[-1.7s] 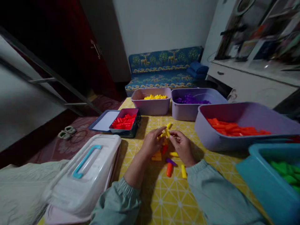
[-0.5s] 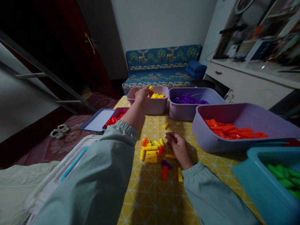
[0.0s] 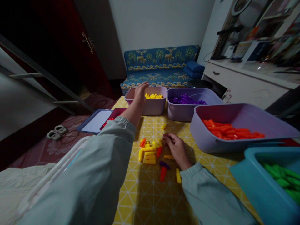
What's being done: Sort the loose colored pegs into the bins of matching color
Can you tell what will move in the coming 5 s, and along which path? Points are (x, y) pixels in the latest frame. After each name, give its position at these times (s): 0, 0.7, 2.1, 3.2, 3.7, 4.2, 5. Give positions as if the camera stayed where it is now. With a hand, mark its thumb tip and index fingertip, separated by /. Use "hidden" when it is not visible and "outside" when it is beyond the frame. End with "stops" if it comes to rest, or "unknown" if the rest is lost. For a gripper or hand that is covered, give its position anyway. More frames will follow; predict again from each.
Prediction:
purple peg: (165, 165) (165, 165) (165, 165) (153, 156) (156, 150) (159, 138) hidden
orange peg: (163, 174) (163, 174) (163, 174) (159, 160) stops
orange peg: (159, 152) (159, 152) (158, 140) hidden hidden hidden hidden
yellow peg: (179, 176) (179, 176) (179, 177) hidden hidden (166, 157) (166, 157)
right hand: (165, 136)/(163, 137) (165, 138)/(164, 137) (176, 173)/(172, 146) (161, 147)/(163, 146) (162, 149)/(161, 144) (164, 139)/(163, 137) (164, 125)/(159, 119)

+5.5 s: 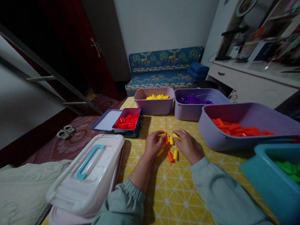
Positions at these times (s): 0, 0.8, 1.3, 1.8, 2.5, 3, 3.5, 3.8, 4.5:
bunch of yellow pegs: hidden (169, 134) (166, 134) (167, 136) (162, 92) hidden hidden hidden hidden
bunch of yellow pegs: hidden hidden hidden hidden (158, 145) (158, 145) (162, 142) (170, 137) (169, 135)
left hand: (163, 137)/(164, 134) (163, 135)/(164, 132) (163, 135)/(162, 128) (166, 136)/(166, 133) (161, 91)/(160, 89) (159, 95)/(159, 95) (166, 155)/(162, 134) (174, 146)/(174, 131) (172, 139)/(169, 131)
right hand: (175, 136)/(172, 132) (172, 136)/(169, 130) (171, 137)/(165, 130) (173, 133)/(171, 132) (177, 131)/(176, 130) (176, 131)/(175, 131) (174, 134)/(173, 131) (175, 132)/(173, 130) (172, 137)/(170, 130)

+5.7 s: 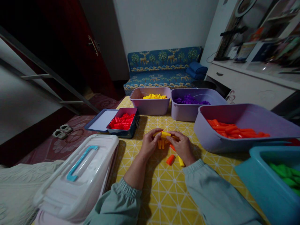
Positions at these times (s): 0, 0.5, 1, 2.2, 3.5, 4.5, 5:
orange peg: (172, 148) (172, 148) (172, 148) (172, 148) (170, 151) (167, 131) (181, 121)
orange peg: (160, 133) (160, 133) (160, 133) (160, 133) (164, 135) (165, 130) (179, 122)
left hand: (161, 133)/(163, 131) (165, 136)/(166, 133) (159, 131)/(159, 129) (157, 85)/(157, 82) (162, 137)/(164, 134) (163, 132)/(163, 131) (161, 131)/(165, 132)
right hand: (168, 136)/(167, 133) (167, 137)/(165, 135) (169, 134)/(168, 133) (168, 134)/(167, 134) (174, 153)/(174, 152) (164, 134)/(164, 129) (179, 121)/(178, 120)

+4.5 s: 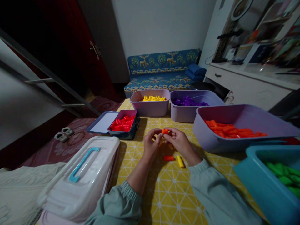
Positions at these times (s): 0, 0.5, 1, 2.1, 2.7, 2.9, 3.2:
orange peg: (169, 158) (169, 158) (169, 158) hidden (160, 149) (159, 149) hidden
orange peg: (166, 132) (180, 122) hidden hidden hidden hidden hidden
orange peg: (165, 131) (178, 123) hidden hidden hidden hidden hidden
left hand: (162, 133)/(162, 132) (161, 132)/(164, 133) (161, 134)/(164, 135) (173, 153)/(175, 151) (159, 147)/(163, 140) stops
right hand: (164, 135)/(164, 130) (177, 122)/(176, 121) (242, 119)/(230, 114) (169, 140)/(166, 134) (174, 147)/(167, 141) (174, 147)/(167, 143) (168, 145)/(165, 144)

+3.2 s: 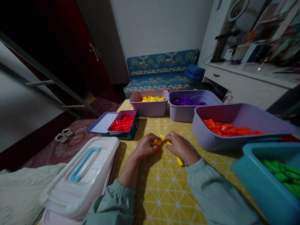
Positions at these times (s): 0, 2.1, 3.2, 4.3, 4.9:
orange peg: hidden (156, 149) (167, 136) (169, 135) (160, 134)
yellow peg: hidden (149, 150) (165, 143) (165, 142) hidden
left hand: (157, 146)/(162, 141) (153, 95)/(151, 94) (168, 136)/(172, 135) (168, 134)/(168, 135) (165, 131)/(164, 132)
right hand: (167, 144)/(164, 143) (175, 130)/(174, 132) (168, 134)/(166, 131) (170, 132)/(170, 131) (164, 138)/(163, 132)

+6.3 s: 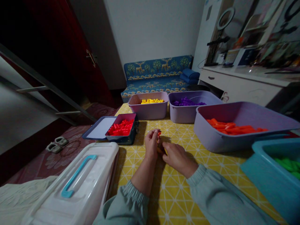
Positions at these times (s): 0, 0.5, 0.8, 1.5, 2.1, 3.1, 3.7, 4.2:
orange peg: (159, 134) (161, 138) (163, 141) (161, 139) (164, 149) stops
yellow peg: (184, 166) (184, 166) (184, 166) (175, 141) hidden hidden hidden hidden
bunch of yellow pegs: (168, 142) (171, 139) (179, 139) (181, 137) (170, 138) (171, 135) (168, 134) (150, 102)
left hand: (159, 130)/(160, 131) (171, 135)/(171, 136) (172, 138)/(173, 139) (168, 134)/(166, 137) (168, 139)/(166, 139) (167, 135)/(168, 132) (167, 134)/(165, 131) (153, 101)/(149, 99)
right hand: (166, 153)/(162, 149) (171, 140)/(167, 138) (175, 135)/(175, 136) (176, 134)/(176, 135) (170, 141)/(168, 136) (173, 134)/(173, 133) (172, 134)/(172, 134) (171, 136)/(171, 136)

